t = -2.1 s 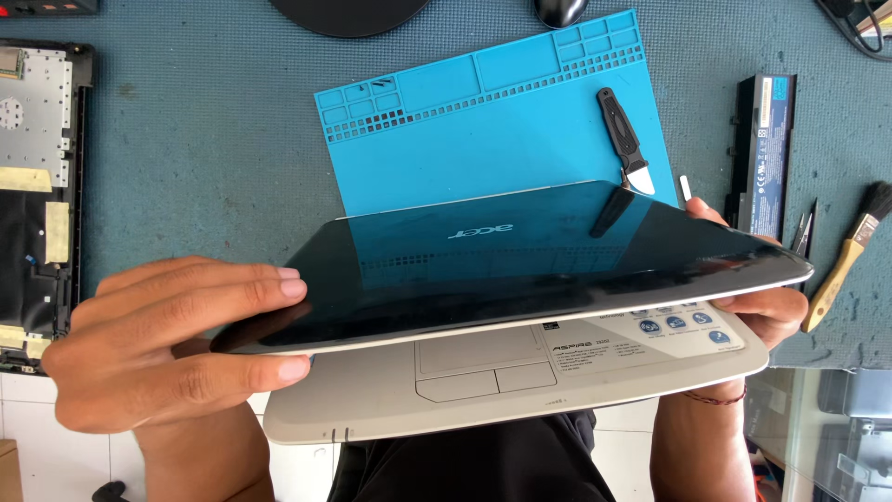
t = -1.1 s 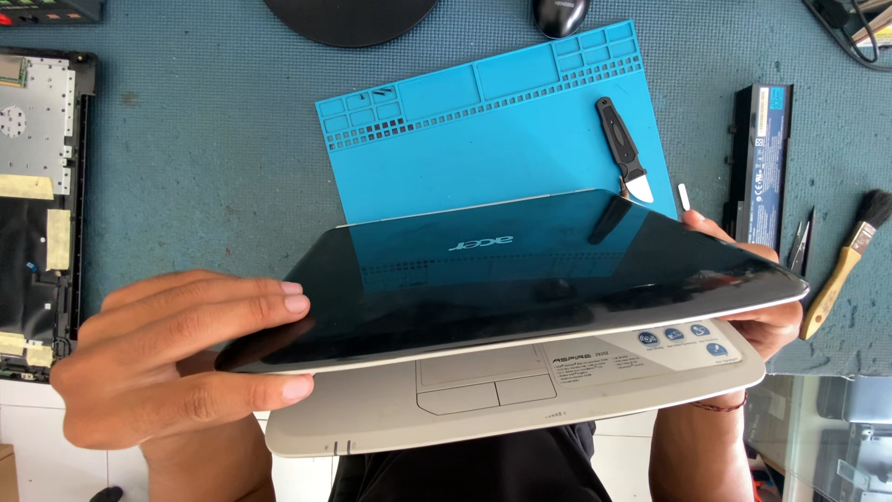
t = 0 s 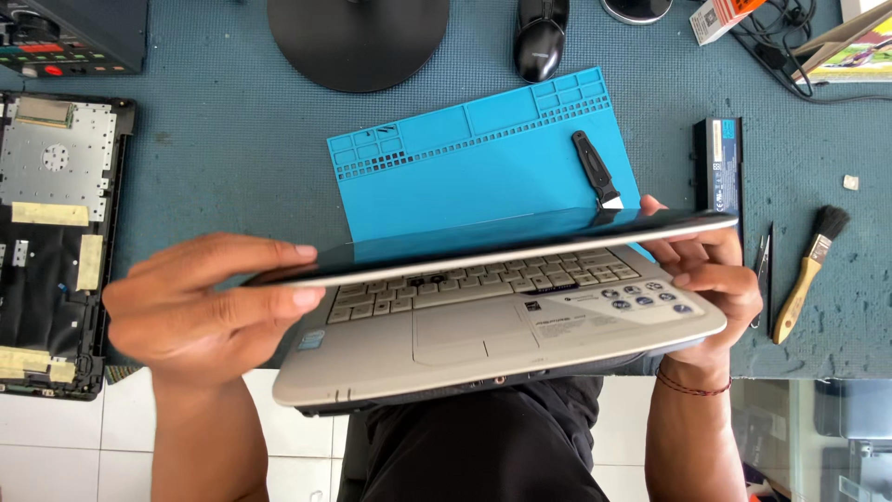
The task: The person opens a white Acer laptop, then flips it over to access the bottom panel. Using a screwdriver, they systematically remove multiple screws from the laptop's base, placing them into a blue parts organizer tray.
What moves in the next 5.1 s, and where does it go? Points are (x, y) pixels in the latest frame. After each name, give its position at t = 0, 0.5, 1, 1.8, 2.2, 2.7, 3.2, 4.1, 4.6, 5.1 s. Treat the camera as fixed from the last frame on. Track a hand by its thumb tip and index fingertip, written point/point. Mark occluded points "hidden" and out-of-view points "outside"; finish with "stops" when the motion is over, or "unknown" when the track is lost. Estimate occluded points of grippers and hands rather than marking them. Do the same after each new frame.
white Acer laptop with black lid and underside: (499, 300) (494, 293) (491, 267) (485, 257) (482, 263) (475, 273) (452, 232) (460, 204) stops
left hand: (310, 281)/(308, 296) (292, 214)/(283, 214) (270, 109)/(258, 98) (275, 92)/(266, 61) (274, 168)/(245, 114) (331, 305)/(318, 242) (335, 271)/(282, 181) (367, 251)/(302, 161) (375, 247)/(304, 165) (367, 248)/(301, 177)
right hand: (655, 293)/(684, 285) (657, 318)/(670, 317) (643, 357)/(663, 342) (614, 367)/(622, 324) (605, 370)/(613, 335) (634, 398)/(610, 328) (583, 332)/(595, 240) (631, 306)/(596, 219) (564, 315)/(578, 224) (552, 311)/(576, 223)

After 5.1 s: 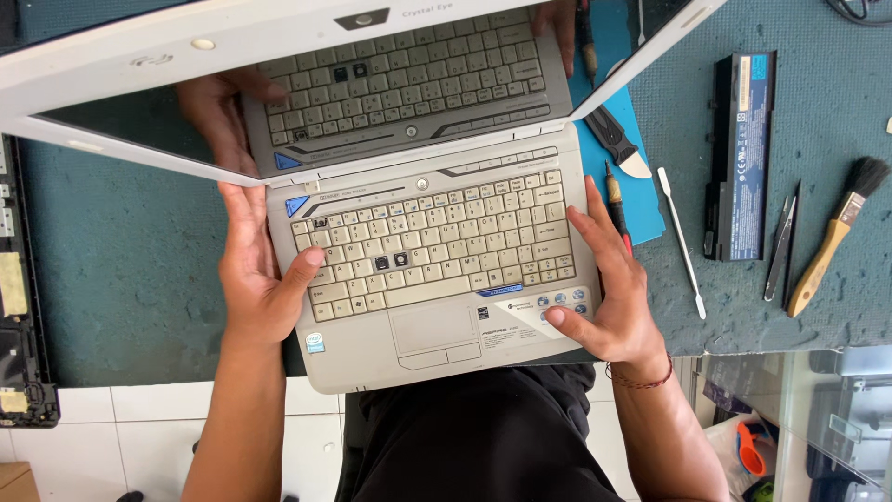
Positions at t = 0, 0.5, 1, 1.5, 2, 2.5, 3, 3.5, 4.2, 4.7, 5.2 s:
white Acer laptop with black lid and underside: (424, 198) (431, 196) (430, 198) (429, 202) (423, 204) (415, 205) (421, 203) (421, 216) (399, 210) (394, 223) (402, 214)
left hand: (326, 255)/(229, 177) (322, 258)/(236, 176) (309, 254)/(235, 175) (306, 257)/(232, 177) (291, 262)/(226, 185) (226, 257)/(226, 185) (292, 291)/(222, 215) (281, 281)/(218, 208) (280, 281)/(235, 210) (271, 303)/(254, 217) (291, 285)/(269, 217)
right hand: (545, 318)/(572, 211) (566, 310)/(570, 218) (586, 294)/(578, 284) (516, 327)/(522, 313) (529, 234)/(578, 177) (548, 250)/(586, 184) (563, 281)/(593, 230) (589, 276)/(575, 233) (619, 270)/(587, 196) (603, 334)/(586, 199) (601, 303)/(590, 192)

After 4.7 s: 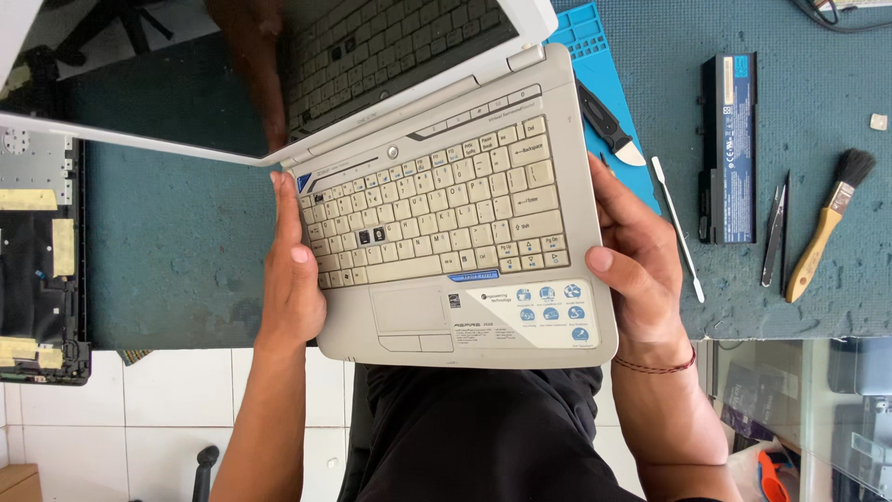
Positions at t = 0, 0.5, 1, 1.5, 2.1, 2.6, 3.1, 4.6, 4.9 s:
white Acer laptop with black lid and underside: (407, 174) (414, 174) (424, 174) (436, 174) (441, 175) (441, 176) (440, 176) (432, 179) (428, 168)
left hand: (296, 249)/(284, 181) (313, 238)/(297, 182) (325, 211)/(318, 184) (333, 193)/(331, 184) (325, 190)/(336, 187) (308, 177)/(324, 175) (196, 187)/(209, 171) (372, 328)/(377, 325) (366, 324)/(363, 299)
right hand: (588, 260)/(573, 150) (590, 249)/(581, 155) (586, 245)/(577, 169) (578, 241)/(577, 185) (582, 244)/(581, 191) (581, 245)/(579, 191) (578, 244)/(572, 192) (598, 237)/(571, 193) (689, 266)/(599, 186)

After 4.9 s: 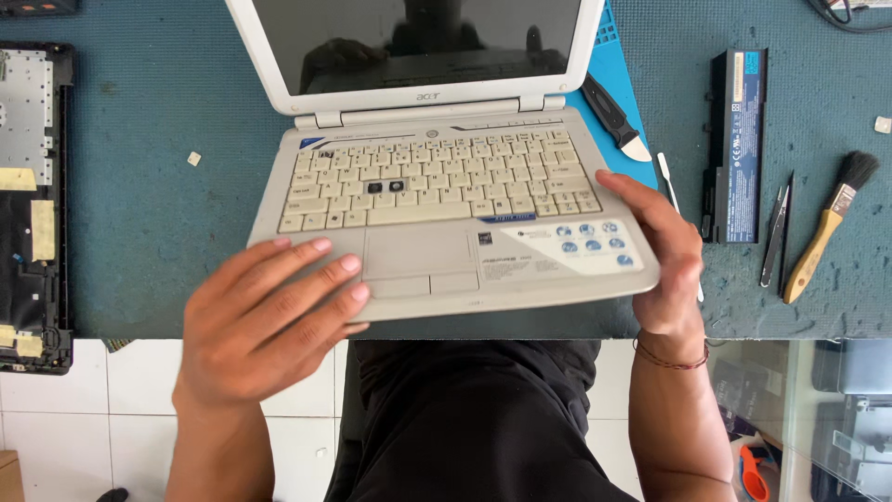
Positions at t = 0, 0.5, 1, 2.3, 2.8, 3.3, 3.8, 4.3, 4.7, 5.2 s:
white Acer laptop with black lid and underside: (435, 156) (439, 153) (438, 225) (408, 139) (405, 118) (410, 112) (411, 114) (415, 121) (416, 126) (410, 138)
left hand: (365, 318)/(363, 293) (362, 330)/(304, 265) (343, 372)/(276, 327) (290, 54)/(200, 76) outside/(246, 30) (291, 9)/outside (304, 16)/(298, 2) (313, 24)/(309, 18) (312, 28)/(310, 22) (302, 44)/(298, 39)
right hand: (703, 266)/(607, 181) (603, 301)/(598, 186) (646, 285)/(615, 225) (603, 48)/(650, 121) (576, 16)/(626, 101) (574, 24)/(614, 106) (551, 63)/(601, 101) (545, 74)/(570, 99) (524, 95)/(566, 101) (516, 110)/(558, 111)

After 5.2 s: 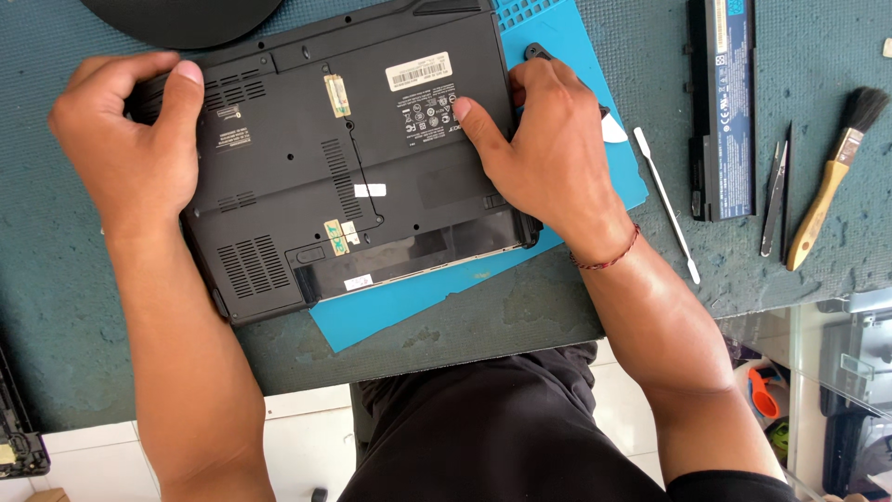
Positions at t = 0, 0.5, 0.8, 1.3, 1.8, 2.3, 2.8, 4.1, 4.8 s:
black and red screwdriver: hidden hidden hidden hidden hidden hidden hidden (656, 228) (536, 246)
left hand: (185, 68)/(180, 60) (186, 68)/(183, 60) (188, 68)/(185, 63) (190, 70)/(188, 68) (188, 69)/(185, 64) (189, 69)/(184, 64) (170, 63)/(175, 60) (519, 247)/(519, 196) (540, 236)/(523, 194)
right hand: (462, 106)/(513, 98) (465, 105)/(514, 94) (467, 107)/(516, 95) (471, 112)/(521, 97) (472, 169)/(510, 112) (503, 244)/(518, 78) (509, 245)/(510, 91) (667, 211)/(740, 180) (526, 250)/(593, 281)

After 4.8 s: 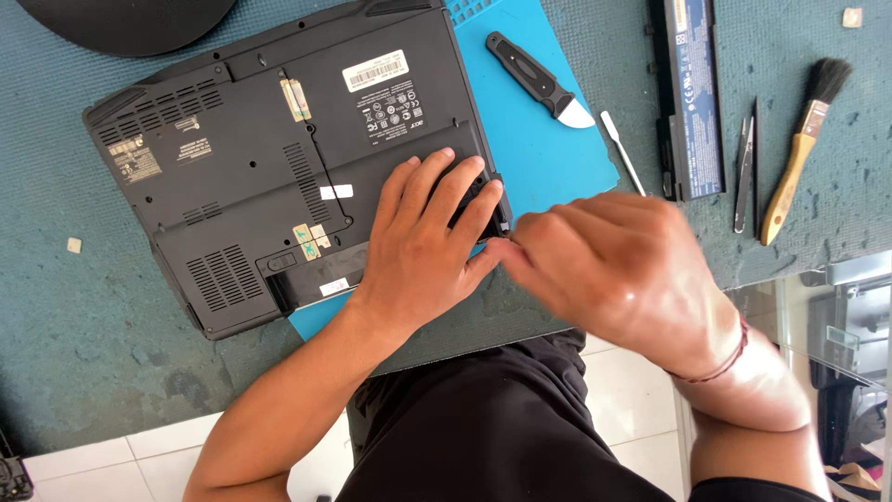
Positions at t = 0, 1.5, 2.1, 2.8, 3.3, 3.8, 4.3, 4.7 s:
black and red screwdriver: (510, 237) hidden hidden (523, 229) hidden hidden hidden (574, 204)
left hand: (514, 228)/(493, 187) (503, 225)/(492, 180) (501, 216)/(491, 184) (505, 224)/(491, 185) (499, 217)/(493, 181) (504, 232)/(490, 184) (506, 230)/(490, 183) (517, 231)/(491, 190)
right hand: (495, 240)/(562, 266) (567, 221)/(531, 244) (535, 240)/(531, 244) (503, 255)/(551, 224) (542, 257)/(519, 248) (538, 218)/(532, 228) (510, 221)/(555, 208) (589, 178)/(593, 159)

